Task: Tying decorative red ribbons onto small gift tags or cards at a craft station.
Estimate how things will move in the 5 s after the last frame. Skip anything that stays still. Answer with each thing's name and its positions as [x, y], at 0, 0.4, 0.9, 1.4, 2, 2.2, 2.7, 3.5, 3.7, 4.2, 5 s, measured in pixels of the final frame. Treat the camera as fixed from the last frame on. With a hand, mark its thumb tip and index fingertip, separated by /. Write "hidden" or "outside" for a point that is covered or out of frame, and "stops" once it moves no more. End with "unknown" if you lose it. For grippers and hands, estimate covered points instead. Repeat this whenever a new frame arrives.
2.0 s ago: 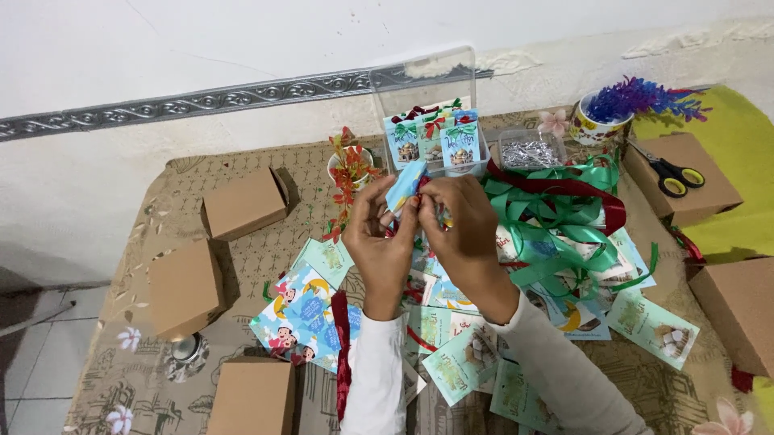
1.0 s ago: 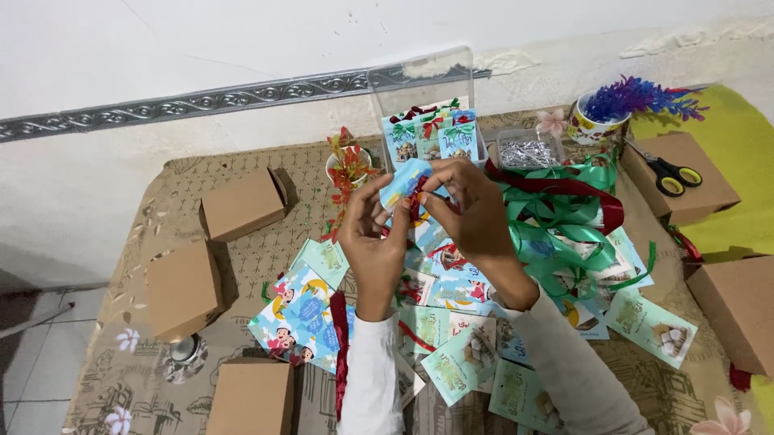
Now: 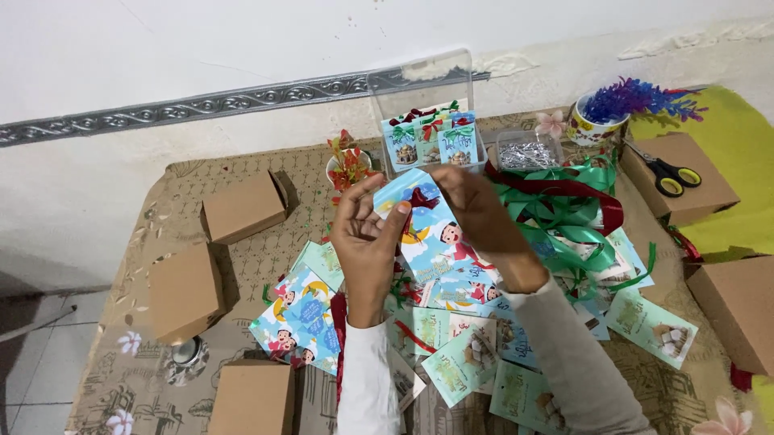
blue cartoon envelope with red bow: [422, 224] [418, 227] [407, 225] [417, 238] [408, 234] [406, 233] [412, 227] [413, 228] [417, 226] [399, 225] [402, 228]
left hand: [403, 206]/[378, 180] [396, 204]/[372, 178] [386, 203]/[367, 188] [398, 213]/[375, 193] [393, 211]/[382, 192] [393, 212]/[383, 193] [388, 204]/[361, 194] [392, 204]/[363, 188] [390, 205]/[365, 192] [378, 209]/[362, 197] [385, 213]/[367, 200]
right hand: [417, 199]/[413, 188] [423, 196]/[405, 202] [405, 215]/[405, 207] [419, 210]/[402, 220] [412, 199]/[405, 190] [410, 201]/[399, 197] [401, 217]/[401, 198] [402, 210]/[396, 215] [415, 205]/[409, 203] [420, 217]/[391, 198] [418, 214]/[398, 206]

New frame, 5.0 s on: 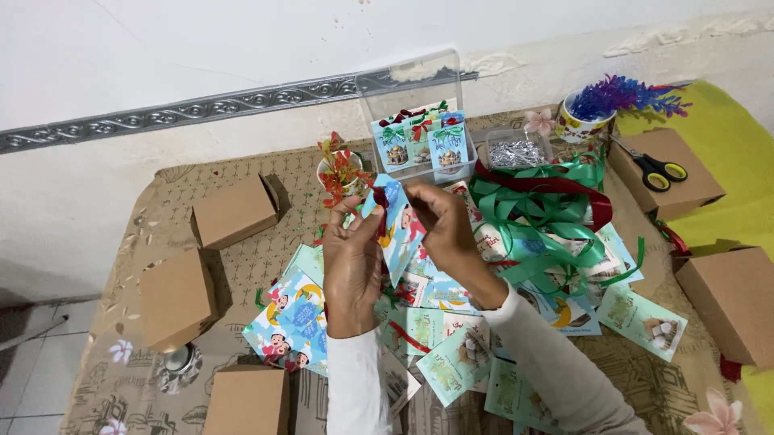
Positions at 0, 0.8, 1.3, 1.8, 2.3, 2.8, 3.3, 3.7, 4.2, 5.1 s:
blue cartoon envelope with red bow: [394, 228] [409, 221] [416, 222] [406, 226] [403, 228] [406, 230] [399, 234] [398, 230] [406, 228] [406, 229]
left hand: [376, 214]/[358, 202] [381, 204]/[357, 198] [386, 207]/[362, 198] [381, 205]/[350, 196] [379, 204]/[348, 189] [381, 205]/[347, 190] [365, 205]/[347, 196] [357, 204]/[338, 198] [383, 219]/[378, 191] [385, 205]/[375, 194]
right hand: [409, 215]/[390, 207] [390, 216]/[395, 194] [395, 212]/[401, 192] [390, 216]/[393, 200] [396, 204]/[388, 206] [413, 188]/[399, 185] [413, 208]/[409, 177] [418, 196]/[404, 193] [420, 194]/[413, 196] [413, 202]/[417, 198]

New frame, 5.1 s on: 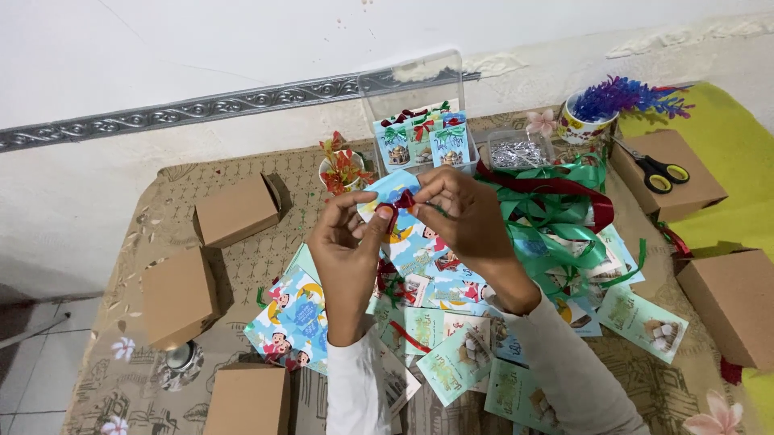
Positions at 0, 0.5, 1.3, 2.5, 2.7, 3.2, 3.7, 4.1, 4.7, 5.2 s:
blue cartoon envelope with red bow: [408, 230] [409, 232] [415, 241] [411, 227] [409, 227] [400, 228] [392, 232] [382, 224] [431, 144] [404, 156]
left hand: [387, 206]/[377, 195] [393, 214]/[389, 188] [379, 211]/[384, 205] [394, 217]/[386, 193] [397, 217]/[387, 192] [395, 205]/[380, 195] [384, 207]/[373, 201] [372, 202]/[358, 195] [342, 209]/[325, 196] [342, 210]/[330, 199]
right hand: [414, 203]/[418, 199] [432, 187]/[415, 177] [426, 202]/[414, 192] [418, 204]/[423, 201] [413, 207]/[418, 203] [406, 217]/[410, 215] [401, 220]/[402, 221] [403, 219]/[414, 199] [449, 155]/[454, 149] [420, 158]/[425, 158]

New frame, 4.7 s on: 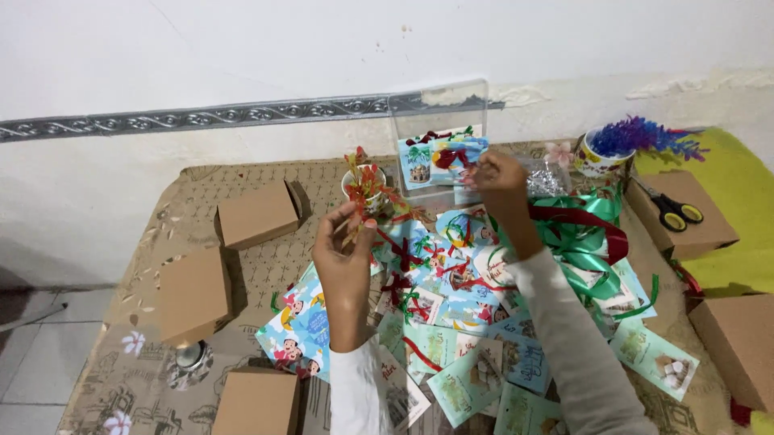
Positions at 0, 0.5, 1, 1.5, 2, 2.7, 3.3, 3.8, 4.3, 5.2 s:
blue cartoon envelope with red bow: [458, 163] [424, 173] stops
left hand: [372, 219]/[354, 205] [371, 219]/[358, 208] [369, 220]/[358, 208] [355, 228]/[347, 214] [354, 228]/[348, 217] [373, 230]/[364, 219] [416, 231]/[419, 225] [395, 229]/[402, 226] stops
right hand: [468, 175]/[474, 170] [436, 176]/[440, 177] [442, 171]/[445, 173] [465, 158]/[465, 168] [544, 166]/[543, 174] [531, 167]/[523, 175] [420, 235]/[418, 228] [475, 209]/[473, 208] [532, 185]/[538, 180] [550, 156]/[548, 151]

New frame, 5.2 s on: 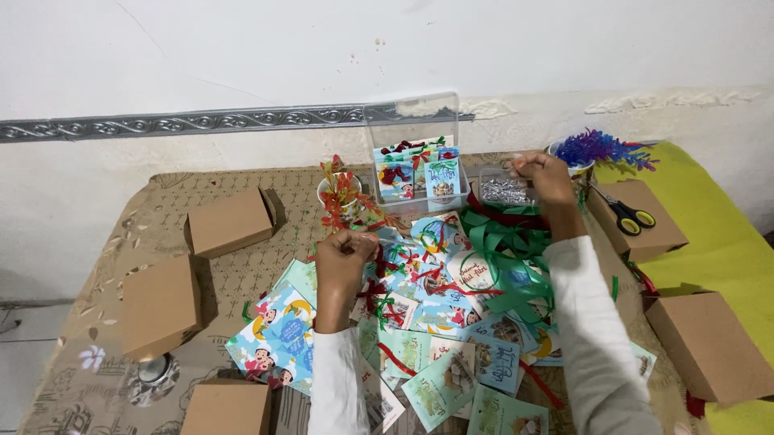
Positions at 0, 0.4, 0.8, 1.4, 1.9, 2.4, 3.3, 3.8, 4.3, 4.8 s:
small silver pin: hidden hidden hidden [521, 171] [468, 187] [392, 232] [384, 236] [380, 232] stops
left hand: [372, 239]/[375, 238] [380, 238]/[382, 235] [377, 235]/[379, 231] [373, 238]/[373, 229] [378, 237]/[379, 229] [395, 229]/[395, 221] [378, 223]/[377, 221] [376, 222]/[376, 220] [382, 229]/[380, 220] [380, 230]/[381, 216]
right hand: [517, 166]/[516, 161] [441, 193]/[441, 194] [395, 237]/[399, 245] [526, 167]/[524, 160] [474, 188]/[471, 171] [395, 241]/[397, 238] [392, 248]/[388, 240] [388, 246]/[378, 233] [402, 231]/[395, 230] [402, 229]/[397, 230]

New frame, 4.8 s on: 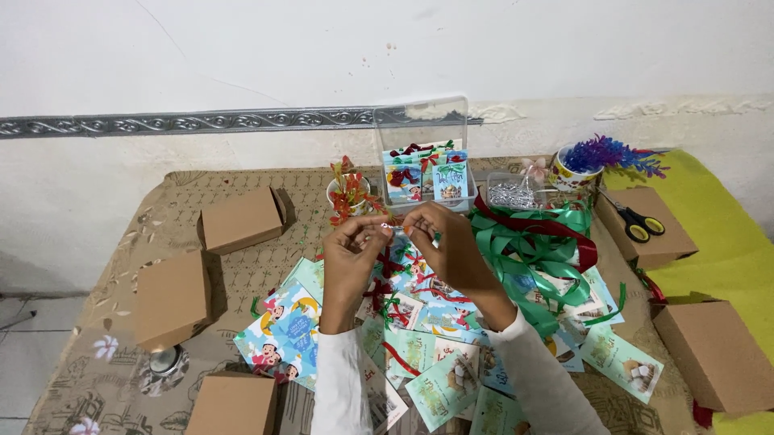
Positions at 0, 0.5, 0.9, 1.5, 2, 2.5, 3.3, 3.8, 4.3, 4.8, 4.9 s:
left hand: [387, 229]/[388, 216] [400, 235]/[397, 227] [401, 241]/[397, 228] [399, 235]/[395, 225] [388, 229]/[391, 224] [388, 231]/[392, 229] [388, 233]/[390, 235] [392, 231]/[395, 226] [386, 228]/[380, 214] stops
right hand: [408, 229]/[403, 229] [411, 225]/[405, 225] [411, 222]/[406, 221] [404, 231]/[399, 227] [403, 232]/[400, 229] [400, 239]/[396, 232] [398, 237]/[392, 240] [396, 237]/[393, 237] [397, 234]/[391, 231] [398, 242]/[395, 236] [400, 245]/[397, 240]

